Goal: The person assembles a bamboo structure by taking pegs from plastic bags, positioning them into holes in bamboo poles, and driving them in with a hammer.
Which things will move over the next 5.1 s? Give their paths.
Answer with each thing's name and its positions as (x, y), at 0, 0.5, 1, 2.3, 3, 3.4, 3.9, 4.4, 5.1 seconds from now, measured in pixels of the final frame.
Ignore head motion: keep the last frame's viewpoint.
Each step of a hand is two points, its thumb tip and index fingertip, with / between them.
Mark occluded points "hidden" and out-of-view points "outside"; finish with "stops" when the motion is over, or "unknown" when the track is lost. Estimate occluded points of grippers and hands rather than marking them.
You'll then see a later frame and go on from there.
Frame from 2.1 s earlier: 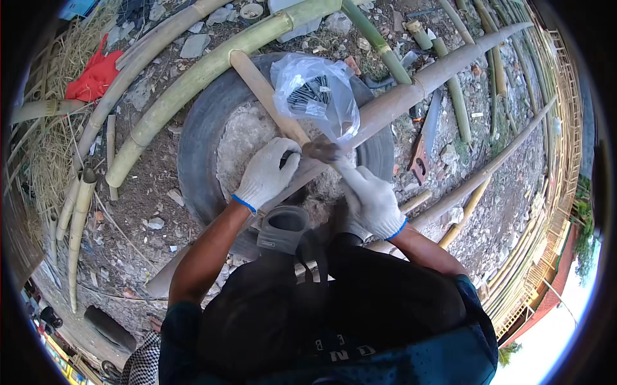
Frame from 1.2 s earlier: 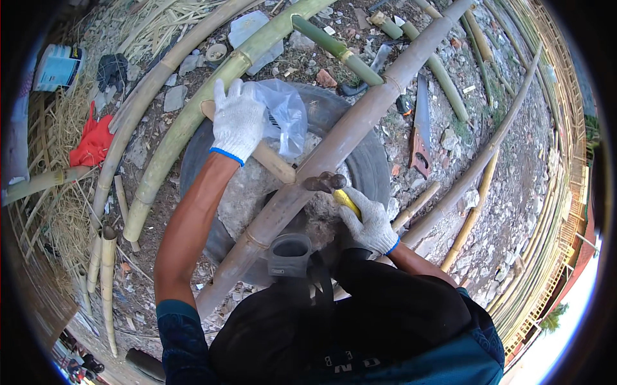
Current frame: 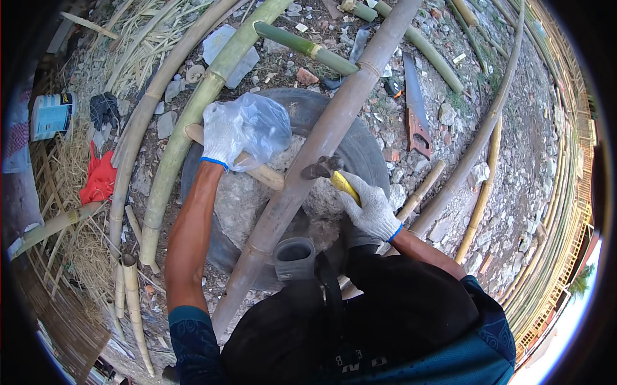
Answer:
yellow-handled hammer: (346, 189) (309, 139) (337, 132) (348, 140) (324, 142) (269, 123) (203, 120) (192, 126) (183, 122)
clear plastic bag of pegs: (258, 128) (261, 132) (265, 115) stops
left hand: (249, 121)/(244, 114) (259, 99)/(271, 86) (309, 154)/(308, 130) (262, 128)/(260, 128) (262, 127)/(258, 120) (174, 134)/(173, 132) (188, 126)/(183, 125) stops
right hand: (341, 195)/(341, 171) (301, 146)/(295, 122) (333, 141)/(331, 110) (343, 148)/(345, 121) (318, 148)/(316, 116) (267, 134)/(257, 101) (206, 131)/(191, 100) (196, 134)/(182, 108) (194, 133)/(174, 105)

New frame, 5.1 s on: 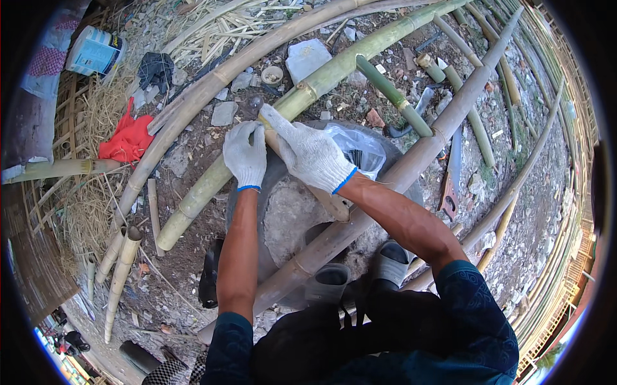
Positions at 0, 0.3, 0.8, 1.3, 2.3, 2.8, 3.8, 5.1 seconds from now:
yellow-handled hammer: (273, 128) (271, 131) (276, 117) (272, 115) (268, 120) (286, 118) (396, 61) (446, 108)
black plastic bag of pegs: (210, 274) (210, 274) (210, 274) (210, 274) (210, 274) (210, 274) (153, 260) (387, 82)
left hand: (258, 131)/(254, 128) (259, 130)/(255, 128) (230, 137)/(229, 153) (229, 142)/(230, 153) (232, 141)/(232, 148) (204, 282)/(180, 279) (67, 237)/(80, 222) (378, 88)/(374, 88)
right hand: (280, 143)/(269, 108) (281, 144)/(271, 107) (276, 140)/(272, 99) (278, 137)/(275, 99) (280, 141)/(266, 108) (294, 132)/(275, 104) (395, 71)/(399, 65) (443, 103)/(438, 108)

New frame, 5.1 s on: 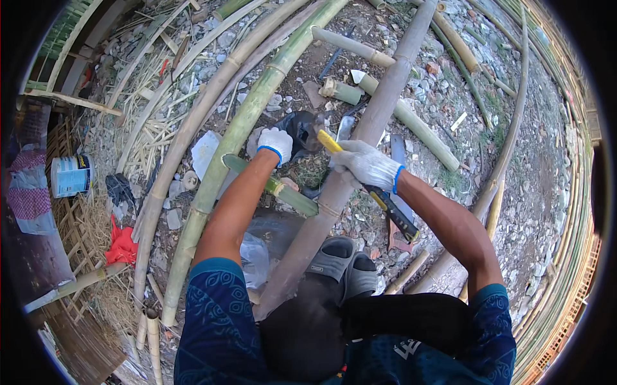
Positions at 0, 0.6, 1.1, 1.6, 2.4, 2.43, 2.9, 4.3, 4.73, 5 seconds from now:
yellow-handled hammer: (345, 159) (365, 110) (319, 132) (328, 118) (325, 121) (324, 121) (333, 123) (227, 142) (214, 140) (221, 145)
black plastic bag of pegs: (298, 133) (343, 113) (301, 129) (304, 131) (305, 130) (304, 130) (309, 123) stops
left hand: (286, 148)/(285, 146) (310, 126)/(304, 133) (294, 148)/(289, 149) (297, 149)/(294, 148) (304, 140)/(304, 139) (305, 139)/(304, 138) (286, 131)/(283, 122) (225, 148)/(224, 146) (212, 152)/(215, 151) (212, 155)/(223, 168)
right hand: (337, 157)/(337, 162) (343, 129)/(345, 130) (314, 141)/(318, 141) (323, 116)/(328, 117) (321, 116)/(325, 120) (322, 116)/(325, 120) (323, 114)/(318, 113) (239, 154)/(218, 128) (228, 148)/(209, 123) (237, 150)/(217, 127)

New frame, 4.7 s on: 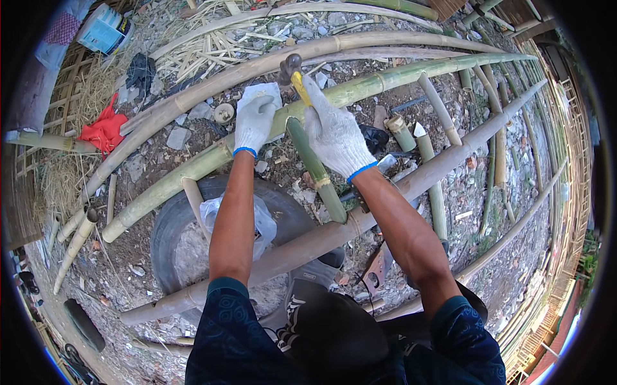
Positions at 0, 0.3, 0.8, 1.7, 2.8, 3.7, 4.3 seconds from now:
yellow-handled hammer: (306, 96) (304, 105) (324, 99) (455, 241) (441, 234) (388, 252) (387, 270)
left hand: (274, 102)/(274, 102) (268, 104)/(264, 122) (267, 104)/(264, 122) (348, 142)/(346, 141) (357, 134)/(354, 129) (340, 226)/(339, 220) (345, 231)/(345, 223)
right hand: (314, 113)/(313, 78) (315, 121)/(313, 87) (314, 120)/(318, 79) (451, 243)/(449, 238) (439, 236)/(438, 229) (385, 260)/(390, 251) (378, 272)/(387, 257)

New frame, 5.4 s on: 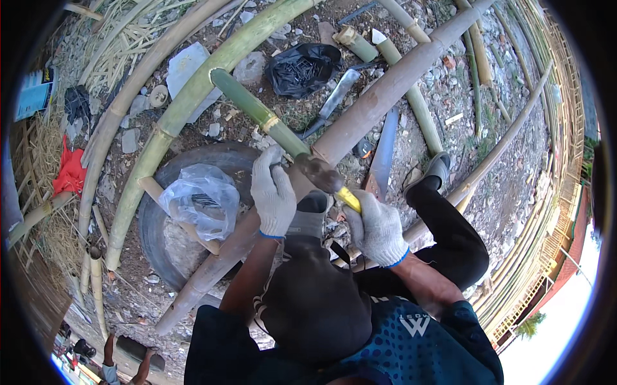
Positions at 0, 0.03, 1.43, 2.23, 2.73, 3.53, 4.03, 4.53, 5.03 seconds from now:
yellow-handled hammer: (351, 200) (360, 208) (400, 176) (416, 168) (446, 66) (455, 16) (448, 20) (450, 26) (454, 46)
left hand: (277, 174)/(277, 156) (277, 172)/(276, 154) (296, 68)/(294, 70) (316, 58)/(312, 57) (425, 83)/(422, 81) (434, 22)/(432, 26) (448, 32)/(438, 26) (437, 41)/(428, 38) (421, 44)/(412, 41)
right hand: (343, 213)/(352, 195) (344, 215)/(354, 197) (394, 180)/(394, 186) (412, 176)/(409, 181) (435, 68)/(433, 73) (452, 21)/(447, 25) (450, 29)/(446, 31) (451, 31)/(446, 37) (460, 57)/(454, 50)

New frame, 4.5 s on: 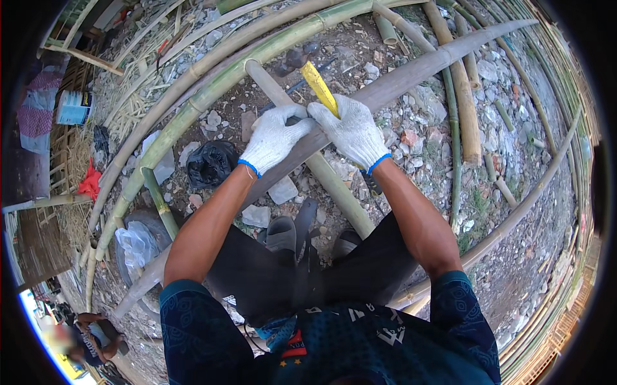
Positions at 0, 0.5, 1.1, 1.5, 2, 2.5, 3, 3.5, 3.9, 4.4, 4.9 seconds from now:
yellow-handled hammer: (327, 99) (344, 126) (341, 129) (337, 130) (359, 119) (328, 128) (365, 113) (333, 135) (335, 137) (325, 136) (303, 85)
left hand: (310, 126)/(307, 124) (308, 131)/(306, 127) (310, 132)/(307, 128) (308, 132)/(306, 128) (293, 117)/(296, 113) (286, 113)/(290, 112) (288, 115)/(290, 110) (285, 115)/(288, 109) (260, 91)/(261, 88) (242, 56)/(241, 53) (243, 55)/(242, 52)
right hand: (312, 110)/(331, 116) (345, 141)/(351, 130) (349, 151)/(350, 121) (350, 151)/(350, 123) (354, 141)/(357, 111) (343, 147)/(345, 118) (348, 140)/(358, 104) (341, 152)/(342, 126) (342, 155)/(345, 132) (335, 153)/(336, 128) (308, 96)/(307, 66)

